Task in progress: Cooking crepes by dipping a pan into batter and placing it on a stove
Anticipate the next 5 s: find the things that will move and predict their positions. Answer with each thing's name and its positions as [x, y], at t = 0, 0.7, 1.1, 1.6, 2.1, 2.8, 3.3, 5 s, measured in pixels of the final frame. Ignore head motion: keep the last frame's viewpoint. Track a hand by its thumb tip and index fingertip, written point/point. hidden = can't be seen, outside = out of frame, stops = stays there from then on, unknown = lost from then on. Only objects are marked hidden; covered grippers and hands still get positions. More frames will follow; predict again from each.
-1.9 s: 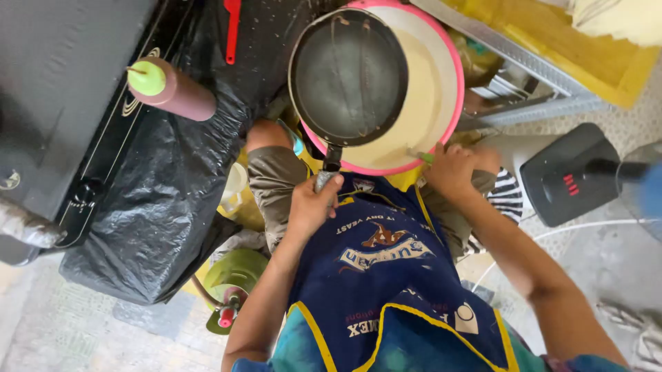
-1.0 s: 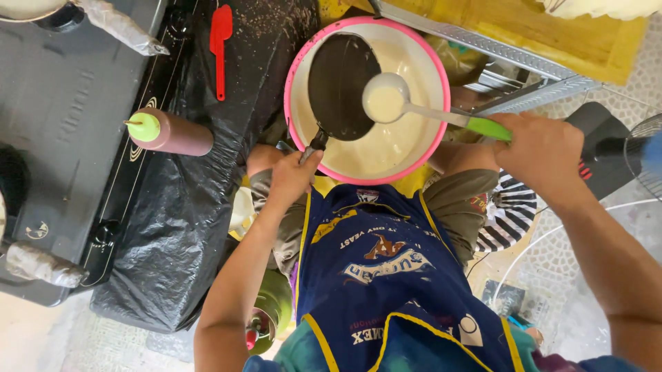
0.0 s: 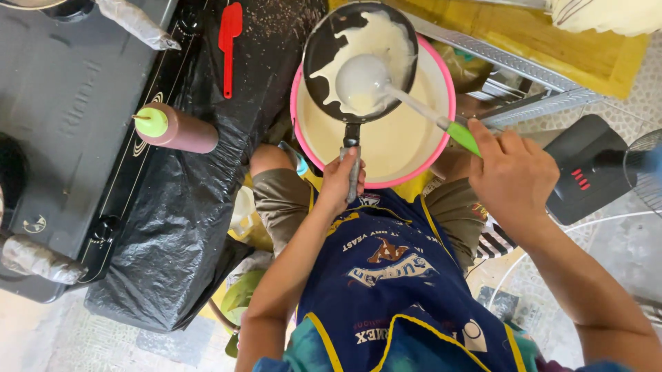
black crepe pan with wrapped handle: [360, 62] [405, 99] [415, 99] [397, 106] [373, 98] [348, 94] outside hidden
black crepe pan with wrapped handle: [23, 255] [23, 255] [23, 255] [23, 255] [23, 255] [23, 255] outside hidden
ladle with green handle: [424, 111] [467, 100] [464, 89] [439, 151] [424, 157] [421, 174] [419, 187] [419, 187]
left hand: [352, 150]/[360, 165] [359, 176]/[354, 191] [363, 177]/[362, 193] [329, 173]/[309, 175] [321, 164]/[316, 164] [303, 166]/[303, 156] [47, 238]/[80, 230] [270, 234]/[275, 230]
right hand: [484, 148]/[475, 118] [500, 148]/[508, 124] [498, 143]/[511, 118] [467, 171]/[464, 156] [442, 166]/[442, 160] [38, 251]/[74, 246] outside outside

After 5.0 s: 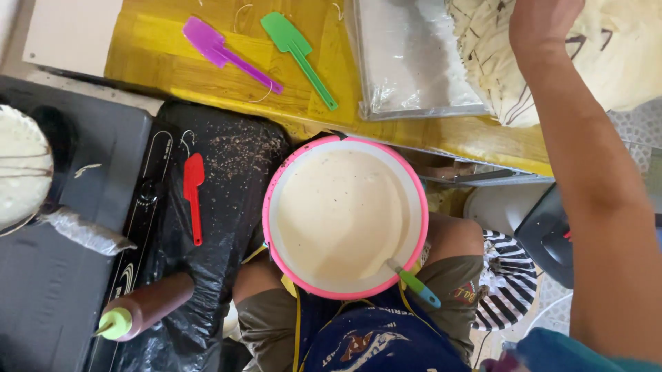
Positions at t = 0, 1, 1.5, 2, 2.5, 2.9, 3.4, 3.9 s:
black crepe pan with wrapped handle: hidden [123, 320] [352, 229] [323, 223] [101, 304] [234, 238] [391, 227] [454, 255]
chocolate squeeze bottle with green cap: [149, 306] [163, 272] [353, 230] [400, 258] [190, 241] [155, 285] stops
left hand: [255, 350]/[260, 343] outside [339, 323]/[341, 331] [311, 332]/[318, 335] outside [268, 366]/outside [371, 343]/[365, 347] [424, 352]/[411, 354]
right hand: [522, 8]/[521, 12] [166, 285]/[154, 240] [366, 247]/[361, 204] [378, 277]/[378, 220] [180, 272]/[173, 236] [271, 222]/[273, 222] [515, 281]/[515, 276] [559, 239]/[558, 233]

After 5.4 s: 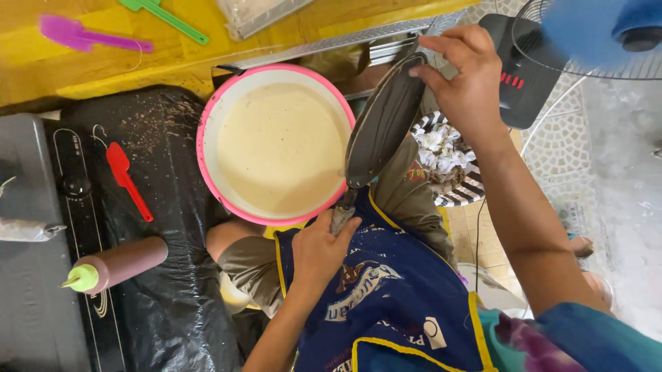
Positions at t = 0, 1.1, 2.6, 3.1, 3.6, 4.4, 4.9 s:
black crepe pan with wrapped handle: [386, 120] [373, 135] [240, 135] [221, 142] [244, 118] [280, 126] [295, 122]
ladle with green handle: hidden hidden [327, 120] [285, 105] [302, 140] [330, 99] [317, 119]
left hand: [355, 222]/[338, 214] [357, 234]/[345, 243] [253, 204]/[258, 214] [236, 206]/[254, 215] [275, 190]/[294, 195] [292, 208]/[298, 215] [300, 209]/[308, 216]
right hand: [414, 72]/[422, 41] [500, 89]/[504, 88] [392, 125]/[371, 104] [355, 117]/[327, 92] [367, 152]/[343, 130] [392, 127]/[374, 102] [373, 141]/[357, 119]

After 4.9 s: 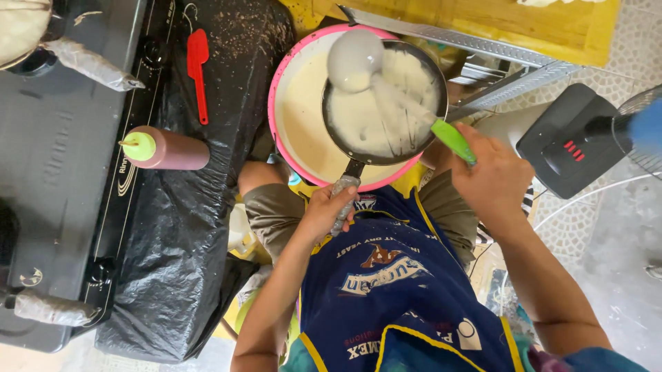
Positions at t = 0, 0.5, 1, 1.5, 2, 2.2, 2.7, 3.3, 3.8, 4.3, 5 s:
black crepe pan with wrapped handle: [385, 103] [341, 104] [348, 117] [338, 99] [286, 105] [271, 121] [266, 142] [269, 145] [268, 138] [247, 119] outside
black crepe pan with wrapped handle: [17, 27] [17, 27] [17, 27] [17, 27] [17, 27] [17, 27] [17, 27] [17, 27] [17, 27] outside outside
ladle with green handle: [414, 110] [436, 111] [409, 157] [407, 164] [399, 173] stops
left hand: [352, 188]/[353, 198] [317, 185]/[297, 189] [300, 175]/[286, 171] [298, 165]/[288, 169] [302, 182]/[302, 184] [297, 192]/[306, 202] [296, 204]/[306, 213] [299, 207]/[306, 219] [299, 212]/[308, 223] [283, 179]/[295, 187] [50, 22]/[86, 28]
right hand: [459, 152]/[458, 125] [468, 153]/[474, 134] [430, 173]/[432, 162] [417, 179]/[427, 153] [91, 50]/[100, 30] [91, 60]/[85, 28] [83, 52]/[76, 20] [56, 32]/outside [160, 278]/[176, 265] [19, 20]/[53, 63] outside/[347, 5]

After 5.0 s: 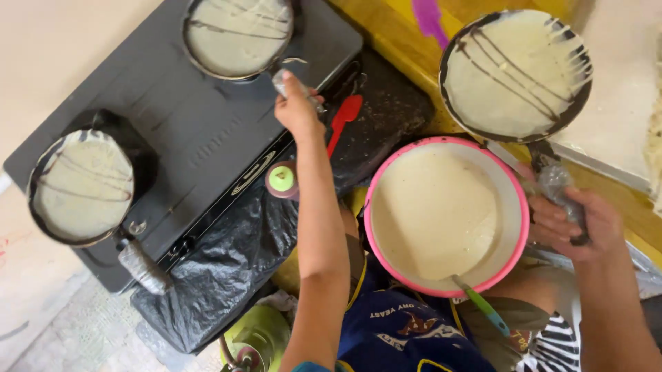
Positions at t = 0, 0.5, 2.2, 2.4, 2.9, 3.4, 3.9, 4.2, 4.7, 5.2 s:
black crepe pan with wrapped handle: [515, 76] outside hidden hidden [335, 132] [219, 211] [440, 230] [447, 226] [434, 221] [330, 184]
chocolate squeeze bottle with green cap: [282, 181] [282, 181] [282, 181] [282, 181] [295, 179] [308, 177] [482, 225] [524, 257] [503, 285] [431, 207]
left hand: [284, 76]/[298, 85] [291, 137]/[319, 133] [394, 256]/[404, 260] [419, 260]/[424, 256] [412, 269]/[396, 242] [272, 315]/[278, 320] [404, 307]/[400, 316] [412, 303]/[406, 315] [403, 303]/[396, 314] [338, 287]/[339, 296]
right hand: [573, 190]/[524, 173] outside unknown

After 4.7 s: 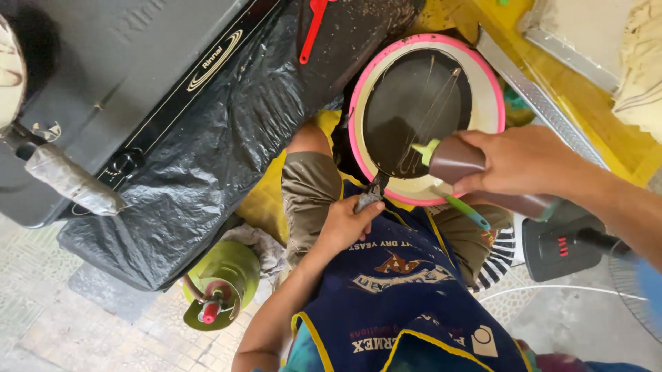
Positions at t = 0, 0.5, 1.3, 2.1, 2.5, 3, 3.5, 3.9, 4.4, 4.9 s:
black crepe pan with wrapped handle: [417, 114] [296, 63] [255, 51] [530, 217] [531, 253] [518, 260] [550, 176] [384, 63] [375, 105] [404, 115]
ladle with green handle: [456, 204] [456, 204] [456, 204] [456, 204] [456, 204] [456, 204] [456, 204] [456, 204] [444, 189] [510, 175]
chocolate squeeze bottle with green cap: [486, 176] [422, 78] hidden [244, 106] stops
green spatula: outside outside outside [525, 268] [527, 285] [527, 249] [574, 239] outside hidden hidden
left hand: [379, 206]/[371, 219] [309, 191]/[310, 202] [291, 204]/[293, 200] [463, 250]/[443, 255] [467, 270]/[446, 271] [467, 284]/[443, 277] [450, 235]/[440, 241] [357, 188]/[348, 202] [346, 187]/[335, 207] [349, 168]/[326, 172]
right hand: [459, 172]/[465, 121] [407, 97]/[421, 33] outside [509, 290]/[516, 286] [510, 306]/[512, 303] [507, 275]/[510, 266] [544, 271]/[551, 258] [485, 28]/outside [448, 196]/[449, 199] [542, 203]/[546, 187]

